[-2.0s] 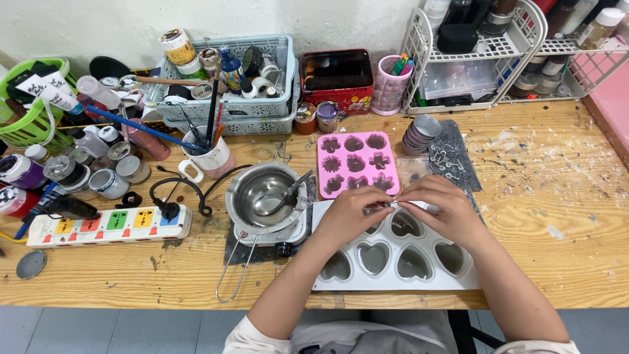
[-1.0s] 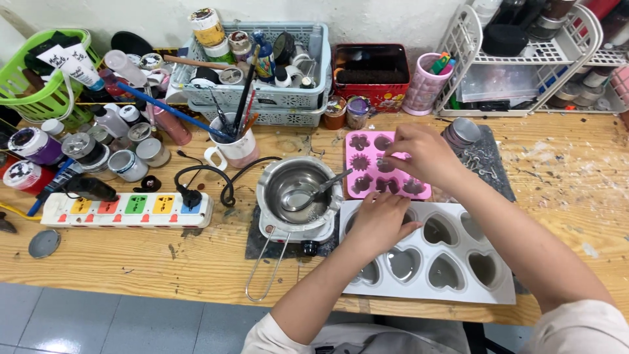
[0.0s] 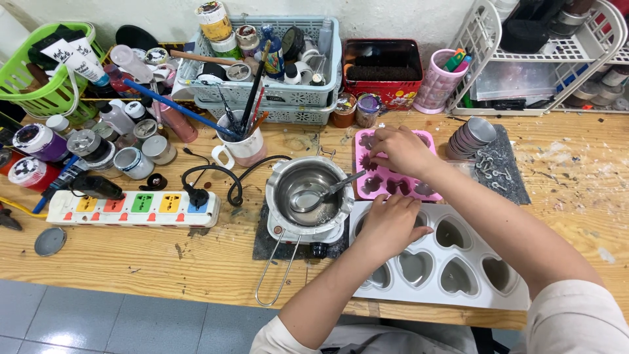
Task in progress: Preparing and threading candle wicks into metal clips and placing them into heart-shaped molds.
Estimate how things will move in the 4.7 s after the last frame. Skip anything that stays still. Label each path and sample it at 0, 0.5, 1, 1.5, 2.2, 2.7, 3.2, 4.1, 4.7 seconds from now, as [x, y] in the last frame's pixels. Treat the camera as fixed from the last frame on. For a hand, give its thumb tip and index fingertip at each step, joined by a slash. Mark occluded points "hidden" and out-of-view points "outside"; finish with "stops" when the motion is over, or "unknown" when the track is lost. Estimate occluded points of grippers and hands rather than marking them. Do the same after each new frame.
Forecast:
short candle wick with metal clip: hidden hidden hidden hidden [493, 171] [482, 264] [461, 275] [470, 246] [454, 224]
left hand: [430, 232]/[415, 206] [429, 231]/[416, 204] [427, 224]/[418, 198] [475, 199]/[462, 188] [502, 173]/[501, 160] [473, 273]/[487, 257] [455, 282]/[457, 270] [456, 249]/[463, 236] [440, 230]/[448, 220]
right hand: [376, 163]/[375, 158] [382, 153]/[383, 146] [528, 152]/[531, 145] [497, 175]/[500, 170] [486, 179]/[487, 169] [486, 278]/[492, 267] [464, 283]/[466, 275] [477, 253]/[482, 245] [461, 231]/[465, 223]

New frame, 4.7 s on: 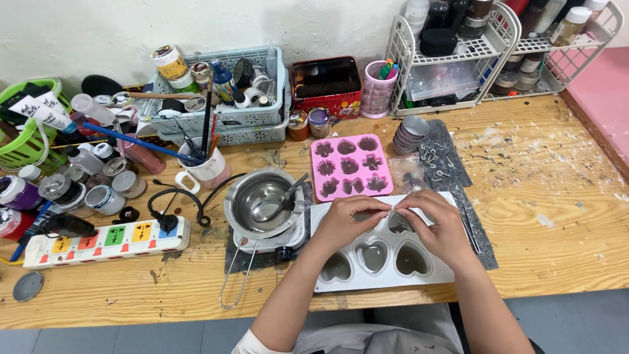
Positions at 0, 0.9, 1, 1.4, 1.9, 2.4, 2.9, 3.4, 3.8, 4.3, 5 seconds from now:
short candle wick with metal clip: [393, 208] [388, 207] [388, 208] [391, 186] [370, 143] stops
left hand: [383, 217]/[389, 206] [383, 216]/[385, 204] [384, 218]/[384, 203] [375, 213]/[374, 195] [365, 211]/[358, 188] stops
right hand: [400, 213]/[401, 206] [398, 215]/[396, 205] [397, 215]/[396, 205] [398, 194]/[398, 185] [372, 141]/[373, 136] [370, 143]/[372, 140] [371, 143]/[373, 141] [371, 143]/[371, 141] [374, 140]/[375, 141] [374, 141]/[374, 139] [369, 139]/[371, 136]

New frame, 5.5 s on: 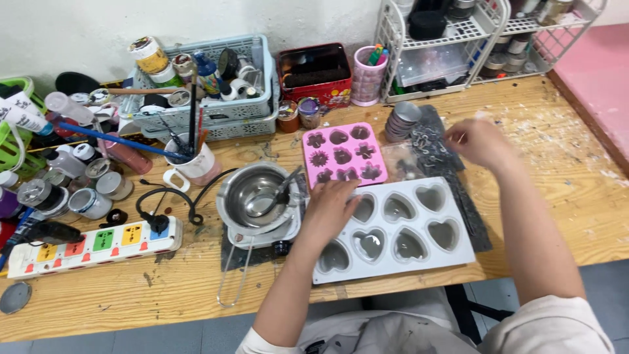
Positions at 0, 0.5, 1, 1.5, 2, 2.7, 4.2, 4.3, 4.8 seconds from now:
short candle wick with metal clip: hidden hidden hidden hidden hidden [423, 150] [448, 236] [446, 238] [477, 240]
left hand: [359, 198]/[355, 179] [414, 172]/[410, 168] [410, 156]/[409, 155] [409, 156]/[408, 153] [415, 154]/[410, 152] [411, 147]/[406, 141] [435, 249]/[435, 234] [432, 248]/[432, 235] [443, 254]/[438, 231]
right hand: [448, 141]/[448, 135] [437, 157]/[439, 155] [431, 155]/[430, 143] [426, 154]/[430, 151] [425, 152]/[427, 149] [424, 154]/[427, 150] [455, 241]/[454, 231] [453, 243]/[453, 230] [482, 246]/[481, 234]

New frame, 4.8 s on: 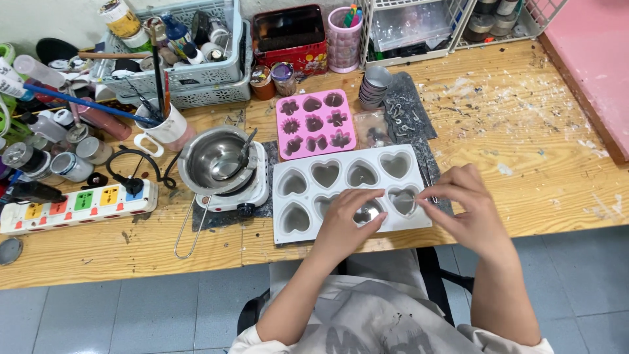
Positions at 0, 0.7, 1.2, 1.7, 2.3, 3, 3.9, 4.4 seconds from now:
short candle wick with metal clip: [410, 201] [424, 189] [425, 192] [432, 192] [315, 217] [294, 222] stops
left hand: [385, 217]/[382, 194] [382, 236]/[389, 223] [379, 236]/[385, 226] [302, 241]/[301, 232] [282, 234]/[283, 238] [283, 235]/[283, 239] [281, 233]/[274, 229] [291, 234]/[289, 220]
right hand: [419, 208]/[417, 196] [431, 190]/[434, 185] [433, 194]/[435, 190] [438, 195]/[441, 191] [324, 216]/[322, 208] [295, 226]/[296, 220] [317, 214]/[311, 205] [414, 133]/[415, 127]

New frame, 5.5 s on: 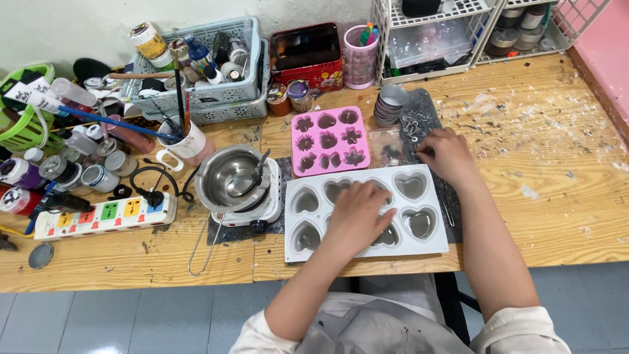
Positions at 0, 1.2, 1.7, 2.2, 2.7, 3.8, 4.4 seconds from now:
short candle wick with metal clip: hidden hidden hidden hidden hidden [374, 201] [340, 238]
left hand: [394, 213]/[389, 196] [406, 163]/[408, 157] [408, 152]/[411, 139] [404, 152]/[404, 149] [405, 151]/[405, 148] [366, 210]/[368, 197] [335, 249]/[335, 235]
right hand: [419, 156]/[421, 153] [422, 150]/[425, 145] [428, 148]/[427, 140] [423, 145]/[426, 142] [425, 139]/[426, 135] [384, 204]/[381, 194] [348, 243]/[344, 235]

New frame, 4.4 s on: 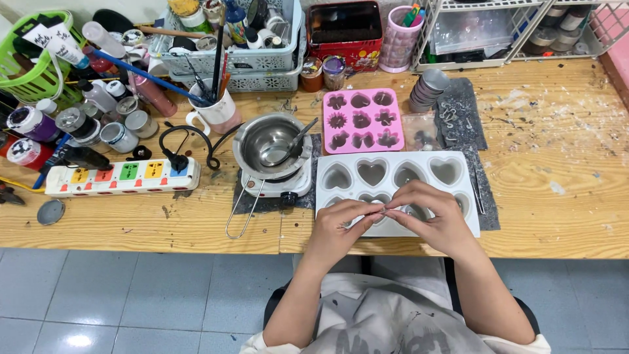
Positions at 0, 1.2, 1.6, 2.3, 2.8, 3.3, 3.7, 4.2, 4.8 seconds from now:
short candle wick with metal clip: [384, 208] [372, 203] [367, 205] [367, 203] hidden hidden hidden hidden hidden
short candle wick with metal clip: hidden hidden hidden hidden hidden hidden hidden [449, 118] [466, 118]
left hand: [379, 219]/[381, 205] [363, 225]/[357, 204] [364, 228]/[358, 206] [365, 228]/[357, 207] [374, 224]/[374, 204] [385, 221]/[380, 199] [436, 180]/[429, 164] [436, 147]/[429, 144] [478, 132]/[461, 120]
right hand: [391, 214]/[389, 206] [379, 211]/[379, 204] [376, 212]/[372, 204] [375, 212]/[373, 205] [468, 163]/[464, 157] [466, 131]/[467, 124] [463, 128]/[469, 126] [449, 122]/[452, 119] [472, 119]/[477, 116]

